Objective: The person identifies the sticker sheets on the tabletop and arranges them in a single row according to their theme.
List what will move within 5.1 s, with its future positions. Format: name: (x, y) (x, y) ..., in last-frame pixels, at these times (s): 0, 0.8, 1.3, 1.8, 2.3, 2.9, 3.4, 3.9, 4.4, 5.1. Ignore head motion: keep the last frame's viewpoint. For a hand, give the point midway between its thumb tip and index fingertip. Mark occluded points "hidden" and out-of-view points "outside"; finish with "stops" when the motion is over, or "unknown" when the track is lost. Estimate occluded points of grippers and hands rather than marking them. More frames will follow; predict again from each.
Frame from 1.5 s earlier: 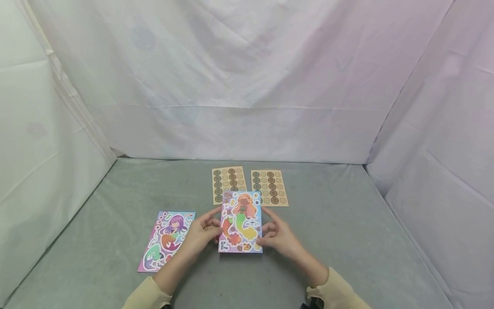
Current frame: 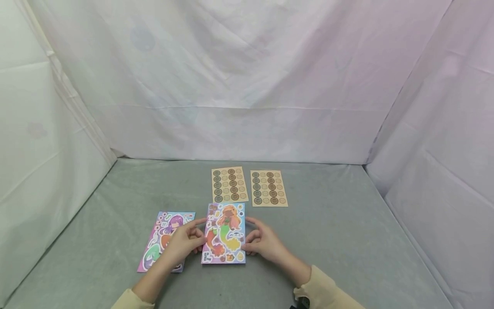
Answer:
orange-haired mermaid sticker sheet: (225, 232) (219, 238) (217, 239) stops
left hand: (208, 231) (201, 236) (200, 238) (200, 238) (199, 238) (199, 237) (199, 237) (200, 236) (200, 229) (206, 219)
right hand: (244, 234) (238, 239) (236, 240) (235, 241) (234, 243) (234, 242) (234, 243) (233, 244) (236, 240) (245, 227)

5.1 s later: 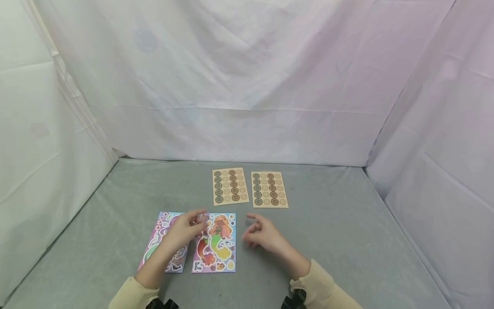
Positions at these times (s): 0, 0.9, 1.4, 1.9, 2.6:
left hand: (206, 219) (219, 208) (226, 203) (236, 195) (247, 188)
right hand: (245, 228) (263, 214) (273, 208) (283, 200) (290, 194)

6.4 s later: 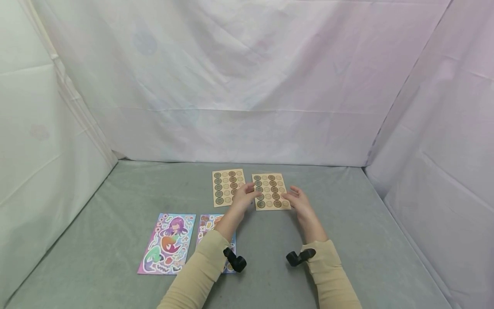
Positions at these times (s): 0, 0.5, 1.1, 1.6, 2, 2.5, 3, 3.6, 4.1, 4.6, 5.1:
brown round-seal sticker sheet: (271, 191) (270, 192) (270, 193) (270, 194) (269, 195) (272, 197) (274, 198) (278, 199) (280, 206) (281, 213) (282, 221)
left hand: (259, 189) (257, 189) (255, 191) (253, 192) (252, 192) (251, 192) (253, 193) (257, 195) (260, 201) (261, 208) (263, 216)
right hand: (289, 191) (289, 192) (289, 194) (289, 195) (289, 194) (292, 195) (295, 196) (298, 195) (300, 202) (299, 209) (299, 216)

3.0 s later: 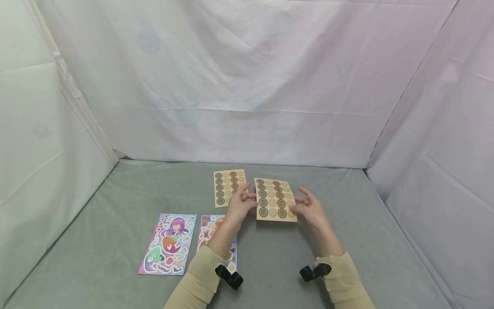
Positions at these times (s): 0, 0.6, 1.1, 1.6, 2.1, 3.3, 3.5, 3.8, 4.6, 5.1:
brown round-seal sticker sheet: (276, 199) (280, 200) (282, 208) (282, 215) (283, 222) (282, 238) stops
left hand: (254, 194) (259, 196) (262, 202) (263, 210) (264, 217) (262, 233) (263, 235) stops
right hand: (296, 197) (300, 196) (301, 203) (300, 210) (300, 218) (298, 231) stops

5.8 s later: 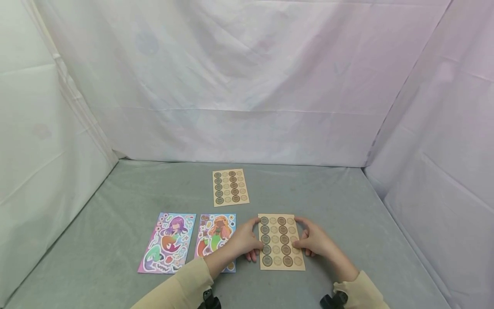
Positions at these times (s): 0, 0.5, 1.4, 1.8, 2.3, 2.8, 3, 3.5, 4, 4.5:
left hand: (263, 236) (264, 235) (263, 230) (261, 226) (258, 218) (256, 212) (255, 208) (249, 198) (242, 190) (235, 186)
right hand: (296, 232) (295, 232) (295, 230) (295, 228) (295, 223) (296, 217) (295, 213) (291, 206) (285, 202) (277, 198)

